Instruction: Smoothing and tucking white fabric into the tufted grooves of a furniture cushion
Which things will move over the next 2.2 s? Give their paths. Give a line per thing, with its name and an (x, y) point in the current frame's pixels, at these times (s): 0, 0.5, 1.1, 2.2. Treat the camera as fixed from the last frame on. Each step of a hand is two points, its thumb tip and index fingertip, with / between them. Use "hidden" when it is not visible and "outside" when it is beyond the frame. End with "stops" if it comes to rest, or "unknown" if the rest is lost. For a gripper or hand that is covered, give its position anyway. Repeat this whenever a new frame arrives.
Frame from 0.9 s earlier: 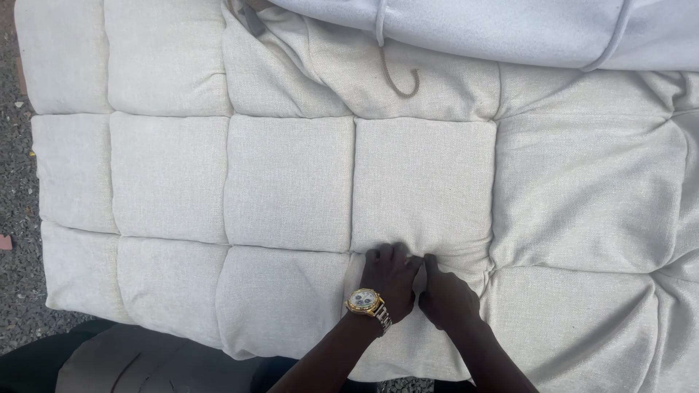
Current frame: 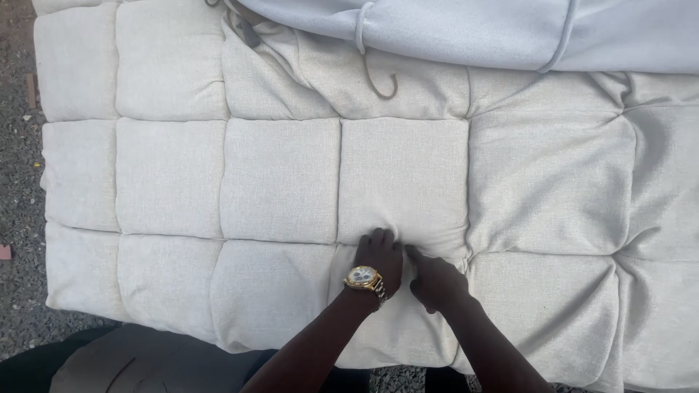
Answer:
left hand: (393, 266)/(393, 253) (441, 264)/(450, 252) (439, 269)/(449, 249) (453, 280)/(462, 245)
right hand: (425, 281)/(406, 249) (471, 269)/(466, 250) (459, 271)/(457, 248) (476, 294)/(469, 246)

